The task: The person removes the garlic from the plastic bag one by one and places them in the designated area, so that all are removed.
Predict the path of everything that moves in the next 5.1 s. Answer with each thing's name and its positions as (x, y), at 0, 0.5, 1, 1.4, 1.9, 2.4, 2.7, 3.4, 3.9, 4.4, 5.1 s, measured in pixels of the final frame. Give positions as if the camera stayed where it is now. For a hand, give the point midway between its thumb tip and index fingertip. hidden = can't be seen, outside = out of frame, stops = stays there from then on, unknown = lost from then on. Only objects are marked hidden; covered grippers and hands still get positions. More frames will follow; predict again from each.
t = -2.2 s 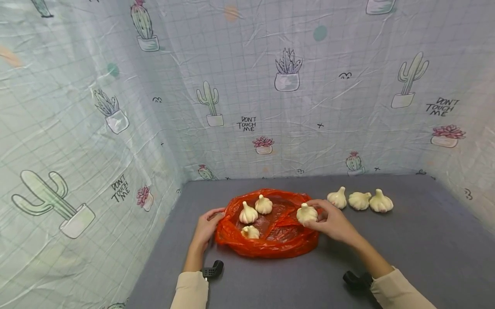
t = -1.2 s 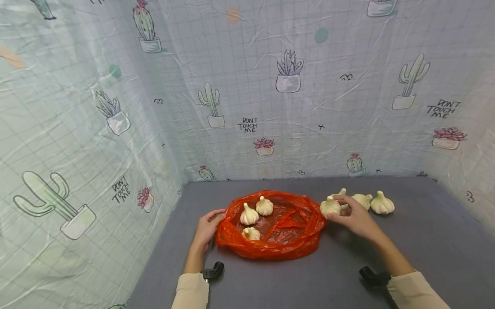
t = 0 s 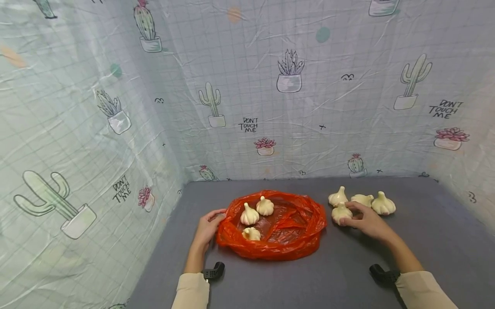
right hand: (341, 214) (340, 216) (343, 216) (344, 216) (345, 206) (304, 215) (279, 224) (252, 231) (248, 234) (248, 235) (253, 232)

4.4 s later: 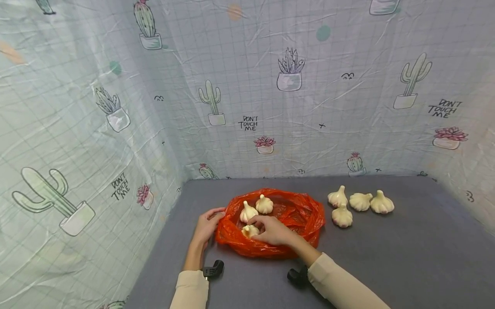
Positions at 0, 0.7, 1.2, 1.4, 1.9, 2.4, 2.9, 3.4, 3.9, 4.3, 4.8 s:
white garlic bulb: (250, 231) (255, 229) (261, 226) (264, 225) (271, 223) (278, 222) (286, 221) (296, 221) (309, 220) (325, 216) (344, 210)
right hand: (247, 233) (252, 230) (258, 226) (261, 224) (269, 222) (276, 222) (285, 221) (295, 221) (308, 219) (325, 214) (345, 209)

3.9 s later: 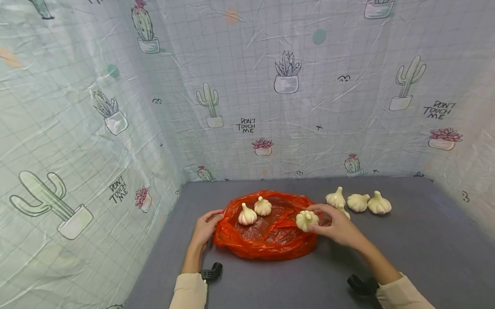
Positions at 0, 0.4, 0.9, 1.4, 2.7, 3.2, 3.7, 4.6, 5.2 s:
white garlic bulb: (307, 221) (323, 217) (341, 211) (356, 207) (362, 218) stops
right hand: (306, 220) (323, 215) (342, 209) (355, 204) (363, 215) (363, 216) (363, 216) (362, 205) (304, 210)

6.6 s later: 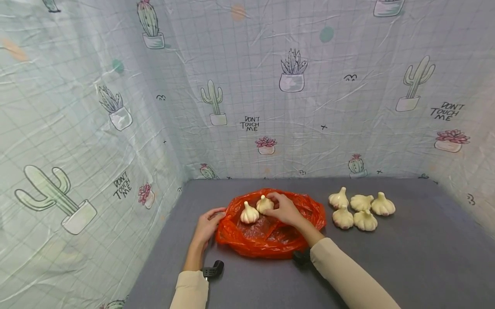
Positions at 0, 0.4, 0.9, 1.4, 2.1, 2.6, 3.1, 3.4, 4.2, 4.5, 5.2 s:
white garlic bulb: (265, 205) (265, 206) (265, 206) (268, 207) (273, 211) (282, 213) (291, 215) (297, 214) (319, 213) (327, 213) (342, 210)
right hand: (263, 205) (262, 205) (262, 206) (265, 207) (271, 211) (279, 214) (288, 215) (295, 215) (318, 213) (325, 212) (342, 209)

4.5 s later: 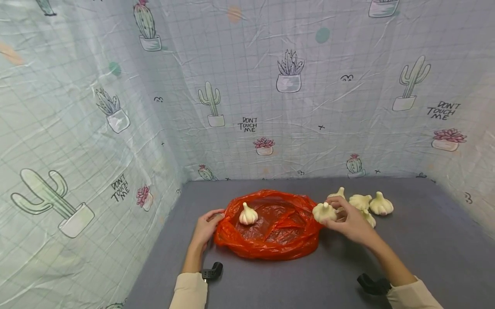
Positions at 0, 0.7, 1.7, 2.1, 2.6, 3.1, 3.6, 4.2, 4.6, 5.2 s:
white garlic bulb: (325, 213) (340, 210) (376, 200) (383, 203) (387, 213) (386, 216) (387, 217) stops
right hand: (323, 212) (340, 209) (376, 198) (383, 201) (386, 210) (387, 214) (388, 215) (387, 214) (389, 213) (367, 200)

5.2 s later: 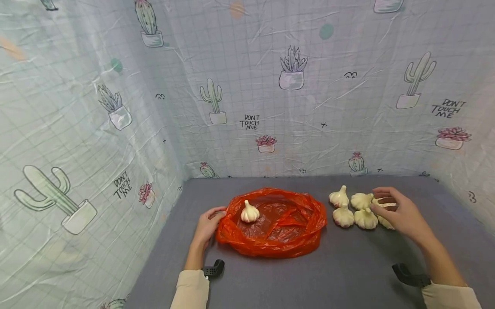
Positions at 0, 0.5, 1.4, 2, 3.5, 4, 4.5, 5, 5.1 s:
white garlic bulb: (250, 213) (250, 213) (250, 213) (249, 212) (257, 213) (263, 213) (273, 213) (287, 213) (290, 213)
right hand: (370, 199) (292, 216) (251, 212) (246, 211) (252, 213) (258, 214) (268, 212) (283, 213) (286, 212)

